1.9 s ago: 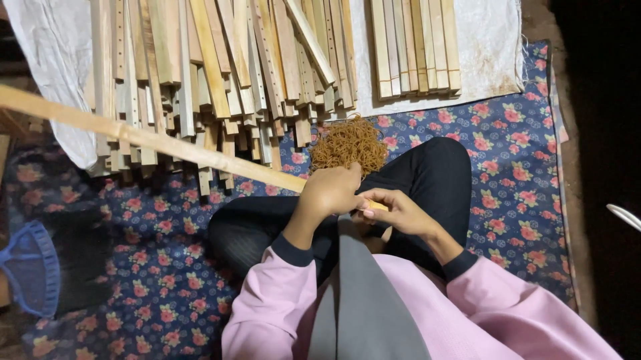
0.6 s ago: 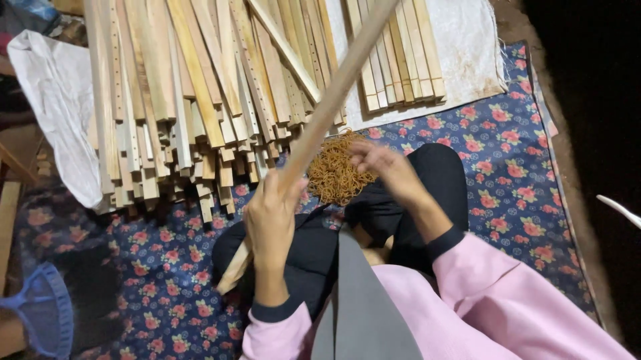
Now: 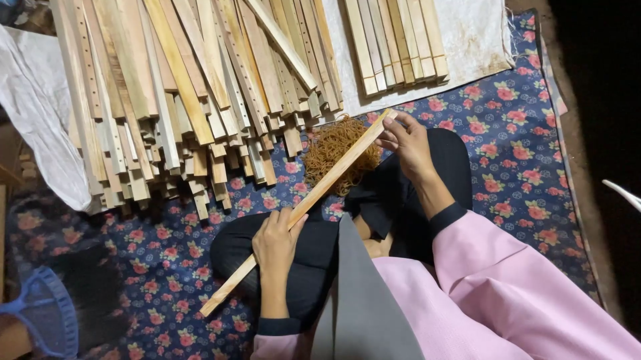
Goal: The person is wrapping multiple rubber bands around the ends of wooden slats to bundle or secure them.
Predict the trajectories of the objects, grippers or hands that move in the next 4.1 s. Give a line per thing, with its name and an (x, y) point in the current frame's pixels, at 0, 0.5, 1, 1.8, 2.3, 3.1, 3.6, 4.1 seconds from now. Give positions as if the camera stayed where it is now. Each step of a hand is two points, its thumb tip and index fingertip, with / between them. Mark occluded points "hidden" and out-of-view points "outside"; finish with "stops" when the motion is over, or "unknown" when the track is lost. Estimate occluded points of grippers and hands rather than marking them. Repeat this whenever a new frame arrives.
pair of orange-streaked wooden slats: (297, 212) (271, 226) (269, 229) (281, 259) (272, 261) (275, 279) (199, 220) (313, 69)
tan rubber band: hidden hidden hidden (381, 158) (363, 194) (376, 195) (376, 211) hidden
left hand: (308, 219)/(291, 215) (338, 158)/(328, 151) (348, 167)/(335, 161) (362, 188)/(356, 187) (343, 169)/(340, 168) (369, 208)/(367, 203) (375, 217)/(361, 213) (405, 193)/(404, 177)
right hand: (388, 118)/(389, 113) (370, 117)/(352, 132) (350, 153)/(348, 139) (372, 178)/(363, 139) (389, 242)/(379, 248) (381, 204)/(377, 185) (385, 224)/(379, 204) (401, 199)/(402, 185)

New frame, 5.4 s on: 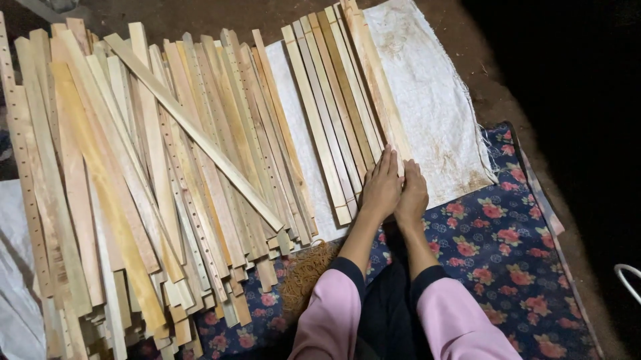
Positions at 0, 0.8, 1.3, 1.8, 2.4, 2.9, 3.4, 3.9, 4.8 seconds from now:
pair of orange-streaked wooden slats: (379, 85) (288, 189) stops
pale wooden slat: (195, 135) (171, 121) (180, 180) (114, 209) (112, 209) (148, 219) (157, 239) (215, 269) outside
light tan wooden slat: (155, 145) (155, 145) (155, 145) (155, 145) (161, 81) (129, 186) (153, 243) (213, 261) outside
left hand: (403, 177)/(395, 152) (265, 264)/(256, 251) (235, 258)/(229, 243) (187, 273)/(175, 257) (183, 277)/(171, 261) (195, 280)/(190, 259) (194, 285)/(208, 265) (229, 351)/(226, 316) (261, 359)/(248, 342)
right hand: (401, 180)/(404, 161) (249, 212)/(256, 193) (227, 279)/(239, 268) (215, 245)/(220, 242) (198, 162)/(205, 157) (195, 267)/(205, 269) (209, 340)/(222, 317) (232, 265)/(242, 232) (300, 285)/(302, 264)

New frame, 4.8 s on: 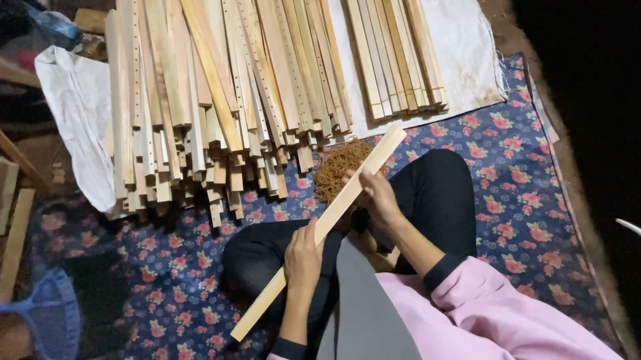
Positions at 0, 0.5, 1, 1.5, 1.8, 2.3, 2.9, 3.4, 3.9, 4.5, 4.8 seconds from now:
pale wooden slat: (319, 233) (325, 231) (327, 232) (328, 234) (326, 235) (313, 252) (296, 264) (292, 261) (287, 271) (292, 262) (292, 263)
light tan wooden slat: (319, 235) (331, 226) (333, 225) (329, 228) (326, 229) (315, 242) (293, 248) (288, 255) (288, 271) (292, 258) (291, 258)
tan rubber band: hidden hidden hidden hidden hidden hidden (375, 149) (363, 184) (372, 185) (377, 167) (379, 167)
left hand: (323, 238)/(315, 219) (332, 241)/(318, 221) (331, 241)/(319, 224) (332, 241)/(322, 227) (337, 241)/(319, 222) (396, 185)/(383, 191) (355, 194)/(352, 199) (355, 188)/(352, 191) (352, 191)/(352, 190) (355, 195)/(355, 196) (356, 195)/(356, 198)
right hand: (366, 171)/(364, 161) (396, 152)/(409, 127) (398, 146)/(406, 132) (398, 144)/(408, 134) (398, 147)/(409, 137) (393, 168)/(404, 158) (373, 148)/(376, 148) (357, 184)/(359, 185) (373, 175)/(372, 170) (369, 189)/(370, 176) (368, 187)/(364, 163)

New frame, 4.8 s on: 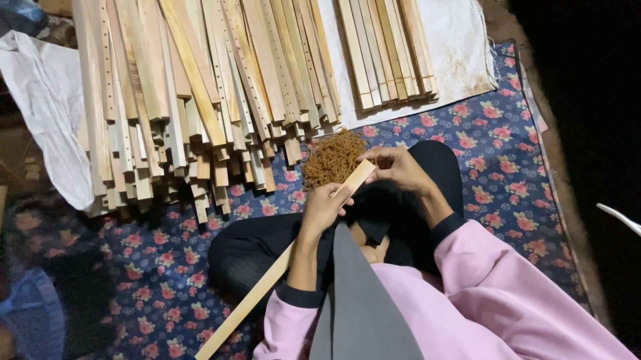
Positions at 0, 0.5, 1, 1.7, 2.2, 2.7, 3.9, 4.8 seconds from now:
pale wooden slat: (284, 262) (286, 264) (283, 263) (254, 253) (271, 105) (329, 112) (312, 185) (275, 221)
light tan wooden slat: (284, 264) (286, 266) (283, 265) (254, 255) (271, 107) (325, 114) (312, 187) (275, 223)
tan rubber band: (374, 162) (358, 185) (372, 192) (375, 219) (372, 200) (368, 212) (233, 288) (206, 306)
left hand: (350, 191)/(350, 194) (356, 195)/(354, 195) (346, 190)/(345, 188) (372, 229)/(358, 229) (379, 153)/(360, 128) (350, 126)/(348, 128) (293, 222)/(276, 213) (324, 164)/(321, 165)
right hand: (363, 182)/(358, 158) (365, 195)/(362, 184) (401, 210)/(400, 181) (376, 218)/(370, 209) (371, 209)/(360, 200) (365, 199)/(358, 205) (401, 85)/(396, 66) (364, 130)/(339, 137)

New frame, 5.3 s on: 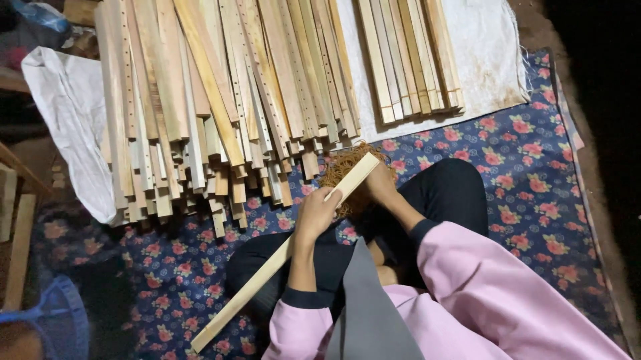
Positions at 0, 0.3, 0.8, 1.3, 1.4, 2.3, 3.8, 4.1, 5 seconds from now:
pale wooden slat: (285, 252) (280, 259) (283, 259) (280, 270) (283, 268) (283, 267) (277, 270) (265, 285) (347, 109)
light tan wooden slat: (285, 254) (280, 261) (283, 261) (281, 272) (283, 270) (283, 269) (277, 272) (265, 287) (346, 110)
tan rubber band: (205, 337) (196, 338) (202, 338) (191, 344) (193, 342) (198, 348) (194, 351) (155, 343) hidden
tan rubber band: hidden (362, 196) (367, 194) (383, 173) (381, 175) (367, 215) (360, 185) (386, 213) (388, 207)
left hand: (340, 195)/(340, 198) (345, 202)/(345, 201) (340, 203)/(342, 201) (352, 216)/(348, 217) (352, 215)/(348, 217) (348, 203)/(344, 205) (343, 206)/(335, 210) (364, 237)/(357, 237) (376, 181)/(352, 153)
right hand: (365, 168)/(372, 161) (349, 199)/(349, 185) (362, 196)/(361, 179) (381, 184)/(376, 170) (378, 185)/(375, 175) (369, 253)/(374, 249) (363, 178)/(365, 162) (388, 212)/(385, 202) (372, 213)/(380, 218)

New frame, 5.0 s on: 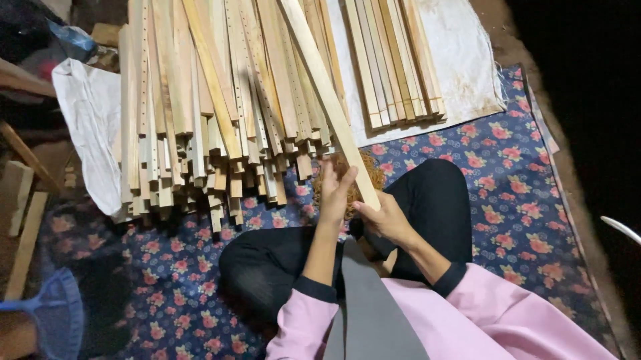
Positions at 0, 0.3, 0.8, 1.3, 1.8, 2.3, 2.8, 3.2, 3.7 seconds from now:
pale wooden slat: (330, 105) (312, 120) (327, 141) (335, 132) (340, 108) (386, 37) (404, 29) (401, 32) (399, 48)
light tan wooden slat: (330, 106) (311, 121) (326, 142) (331, 133) (337, 109) (383, 38) (402, 30) (400, 33) (398, 49)
tan rubber band: hidden hidden hidden hidden (310, 14) outside outside outside hidden
tan rubber band: (370, 196) (356, 226) (354, 233) (351, 235) (375, 204) hidden hidden hidden (411, 102)
left hand: (358, 170)/(337, 148) (342, 161)/(339, 153) (348, 166)/(344, 160) (353, 173)/(345, 164) (371, 173)/(351, 161) (409, 113)/(389, 102) (415, 85)/(401, 72) (416, 92)/(400, 79) (367, 149)/(363, 142)
right hand: (355, 203)/(363, 208) (345, 230)/(351, 233) (345, 240)/(347, 234) (345, 240)/(341, 221) (359, 209)/(367, 194) (399, 138)/(408, 112) (408, 109)/(415, 87) (409, 106)/(421, 86) (375, 150)/(381, 139)

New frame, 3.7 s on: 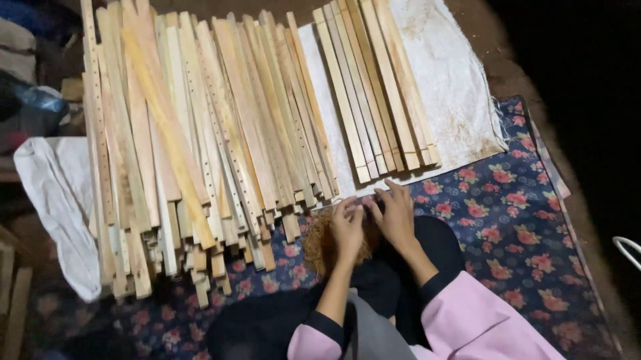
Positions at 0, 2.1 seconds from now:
brownish wooden slat: (303, 115) (288, 104)
left hand: (360, 207)/(355, 197) outside
right hand: (370, 204)/(376, 191) (313, 180)/(316, 169)

